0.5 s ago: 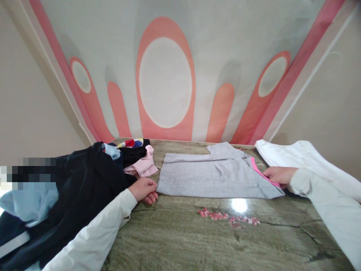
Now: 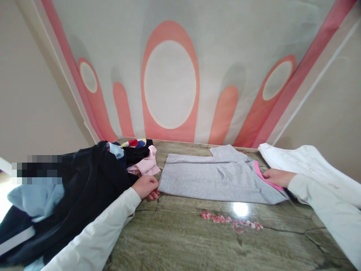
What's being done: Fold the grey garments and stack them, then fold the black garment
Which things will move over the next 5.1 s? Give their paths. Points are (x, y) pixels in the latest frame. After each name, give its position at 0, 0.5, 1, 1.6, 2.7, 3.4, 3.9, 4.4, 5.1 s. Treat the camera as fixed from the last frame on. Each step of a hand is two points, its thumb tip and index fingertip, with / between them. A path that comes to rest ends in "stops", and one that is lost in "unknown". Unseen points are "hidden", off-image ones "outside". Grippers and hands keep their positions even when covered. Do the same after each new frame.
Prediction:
grey T-shirt with pink collar: (217, 179) (219, 181) (215, 181) (217, 181) (218, 178) (216, 176) (210, 177) (210, 177) (216, 179)
left hand: (163, 185)/(159, 188) (162, 187)/(159, 190) (169, 153)/(174, 153) (170, 154)/(173, 155) (168, 153)/(170, 155) (172, 155)/(171, 153) (169, 152)/(172, 150) (176, 164)/(180, 157) (178, 195)/(177, 179)

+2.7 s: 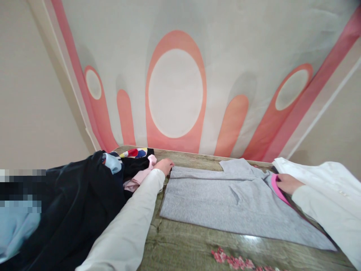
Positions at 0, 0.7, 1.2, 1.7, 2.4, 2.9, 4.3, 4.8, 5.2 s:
grey T-shirt with pink collar: (230, 198) (227, 196) (220, 196) (221, 197) (229, 201) (224, 208) (229, 204) stops
left hand: (172, 166)/(174, 168) (176, 167)/(175, 166) (173, 165)/(176, 162) (181, 179)/(185, 172) (184, 223)/(182, 199) (194, 243)/(199, 226) (198, 164)/(187, 155) (197, 160)/(195, 153) (197, 158)/(197, 154)

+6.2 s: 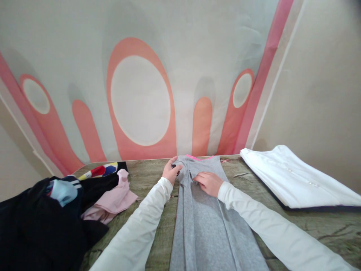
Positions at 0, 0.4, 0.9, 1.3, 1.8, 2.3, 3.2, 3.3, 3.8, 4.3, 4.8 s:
grey T-shirt with pink collar: (205, 207) (206, 208) (205, 208) (208, 205) (207, 206) (208, 207) (211, 209) (211, 210) (211, 211) (211, 214) (213, 217)
left hand: (183, 166)/(178, 158) (179, 167)/(174, 159) (183, 159)/(178, 152) (204, 158)/(209, 158) (190, 178)/(187, 168) (192, 177)/(190, 169) (193, 185)/(187, 172) (193, 185)/(188, 173) (201, 198)/(203, 184) (203, 198)/(203, 183) (204, 200)/(194, 182)
right hand: (201, 183)/(194, 182) (202, 177)/(195, 175) (197, 191)/(190, 184) (206, 213)/(192, 195) (217, 166)/(219, 163) (212, 166)/(209, 161) (214, 170)/(216, 165) (214, 170)/(215, 163) (211, 186)/(204, 186) (219, 188)/(210, 187) (208, 218)/(202, 196)

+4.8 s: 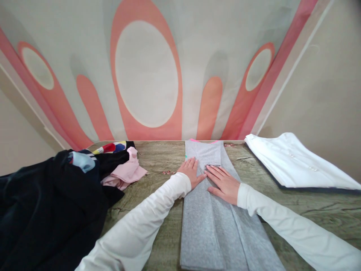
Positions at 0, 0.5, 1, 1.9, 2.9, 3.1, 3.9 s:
grey T-shirt with pink collar: (213, 190) (216, 187) (222, 186) (209, 164) stops
left hand: (206, 176)/(198, 162) (183, 151)/(185, 147) (181, 148)/(176, 148) (156, 154)/(158, 154) (156, 153)/(157, 152) (156, 151)/(156, 149) (161, 151)/(160, 149)
right hand: (210, 189)/(205, 172) (245, 195)/(239, 181) (264, 205)/(256, 191) (276, 209)/(277, 213) (269, 214)/(269, 216) stops

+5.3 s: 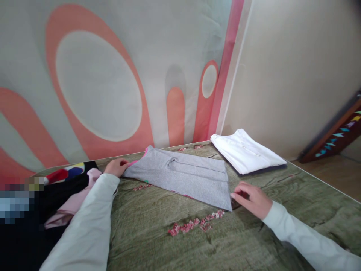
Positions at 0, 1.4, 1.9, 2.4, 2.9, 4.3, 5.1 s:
grey T-shirt with pink collar: (180, 174) (181, 178) (176, 196) (176, 196) (174, 198) (173, 205) (177, 200)
left hand: (130, 164)/(129, 165) (172, 177)/(169, 162) (177, 178)/(177, 167) (179, 187)/(179, 172) (183, 239)/(182, 206) (153, 267)/(172, 247) (153, 169)/(151, 160)
right hand: (234, 194)/(236, 198) (222, 183)/(223, 183) (222, 200)/(216, 201) (221, 205)/(209, 204) (208, 202)/(199, 201) (210, 220)/(199, 216) (187, 179)/(180, 168)

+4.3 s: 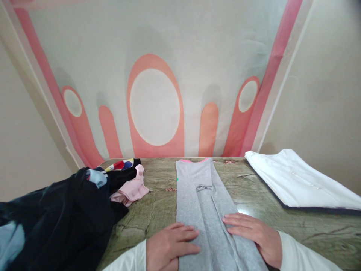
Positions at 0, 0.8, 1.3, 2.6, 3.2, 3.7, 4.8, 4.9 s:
grey T-shirt with pink collar: (205, 209) (206, 208) (205, 204) (210, 217) (212, 221) (212, 221) (204, 183) (203, 182)
left hand: (183, 260)/(200, 250) (183, 173)/(182, 164) (185, 172)/(181, 163) (198, 197)/(198, 182) (199, 245)/(201, 216) outside/(197, 255) (185, 170)/(187, 172) (187, 163)/(188, 164)
right hand: (241, 242)/(228, 232) (217, 190)/(211, 178) (205, 167)/(208, 161) (216, 194)/(210, 180) (232, 221)/(222, 202) outside/(253, 270) (226, 170)/(218, 167) (219, 162)/(214, 161)

